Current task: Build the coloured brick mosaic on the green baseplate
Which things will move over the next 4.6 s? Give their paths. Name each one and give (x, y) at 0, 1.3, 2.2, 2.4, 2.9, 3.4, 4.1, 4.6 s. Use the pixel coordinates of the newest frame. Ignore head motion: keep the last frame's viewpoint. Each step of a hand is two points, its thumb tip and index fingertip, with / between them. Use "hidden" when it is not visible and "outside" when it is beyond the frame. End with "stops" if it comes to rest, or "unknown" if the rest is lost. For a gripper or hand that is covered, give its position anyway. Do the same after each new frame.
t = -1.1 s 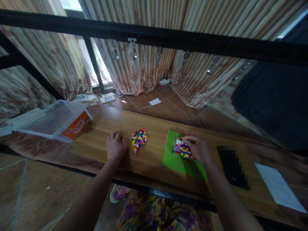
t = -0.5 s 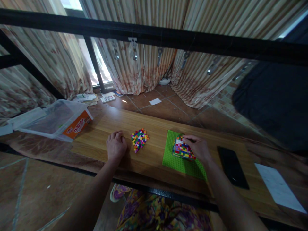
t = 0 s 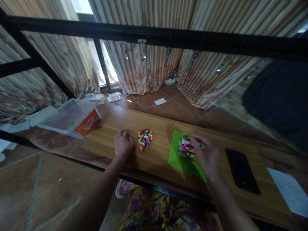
small magenta brick: (141, 150) (174, 148) (191, 141) (191, 142) hidden hidden hidden hidden
small pink brick: hidden hidden hidden hidden hidden hidden (146, 147) (156, 151)
right hand: (192, 139)/(189, 137) (177, 149)/(173, 149) (193, 140)/(189, 136) (193, 141)/(190, 136) (193, 141)/(188, 137) (191, 145)/(189, 141) (147, 147)/(145, 146) (157, 152)/(154, 153)

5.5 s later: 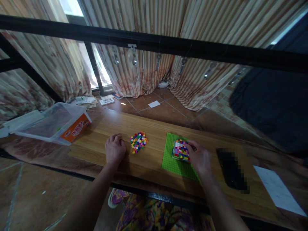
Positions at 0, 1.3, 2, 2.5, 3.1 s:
small yellow brick: (133, 152) (133, 152) (133, 152) (136, 153) (140, 155)
right hand: (187, 143)/(186, 143) (187, 145)/(184, 145) (147, 160)/(143, 160) (134, 155)/(130, 155) (140, 158)/(140, 160)

